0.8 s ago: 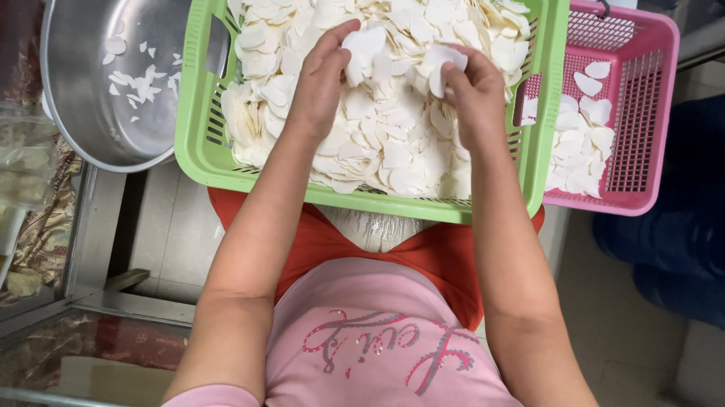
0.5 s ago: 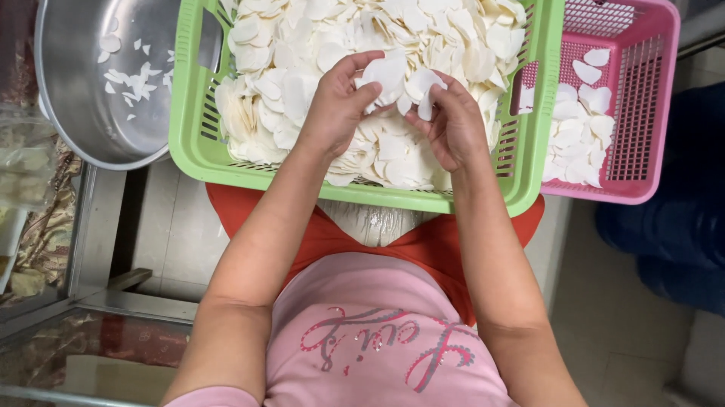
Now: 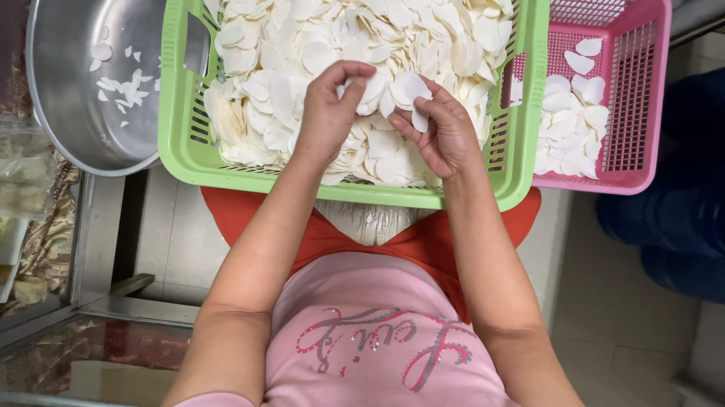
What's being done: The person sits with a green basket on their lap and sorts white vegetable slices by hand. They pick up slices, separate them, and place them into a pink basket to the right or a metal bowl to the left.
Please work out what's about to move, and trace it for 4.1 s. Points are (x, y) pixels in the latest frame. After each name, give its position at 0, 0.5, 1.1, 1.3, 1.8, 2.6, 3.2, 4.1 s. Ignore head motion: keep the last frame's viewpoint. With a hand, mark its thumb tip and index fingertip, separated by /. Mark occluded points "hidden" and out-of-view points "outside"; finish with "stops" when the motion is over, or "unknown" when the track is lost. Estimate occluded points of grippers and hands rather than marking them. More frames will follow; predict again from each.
bunch of white vegetable slices: (375, 92) (379, 88) (421, 124) (425, 129) (607, 99) hidden hidden hidden
small stack of white slices: (411, 94) (417, 100) (421, 131) (424, 135) (603, 106) hidden hidden hidden
broken white slice fragment: hidden hidden hidden hidden (95, 46) (131, 55) stops
round white vegetable slice: hidden hidden hidden hidden hidden (284, 42) (312, 46) (386, 93)
small white vegetable slice: hidden hidden hidden hidden hidden hidden (412, 90) (400, 118)
left hand: (361, 84)/(373, 74) (361, 67)/(366, 69) (402, 81)/(406, 84) (358, 69)/(361, 67) (116, 53)/(74, 14) (288, 52)/(281, 28) (312, 52)/(307, 40) (372, 87)/(370, 76)
right hand: (421, 102)/(415, 78) (430, 105)/(424, 83) (448, 94)/(425, 73) (452, 95)/(427, 68) (641, 77)/(656, 55) (365, 114)/(372, 87) (427, 82)/(414, 68) (419, 98)/(406, 94)

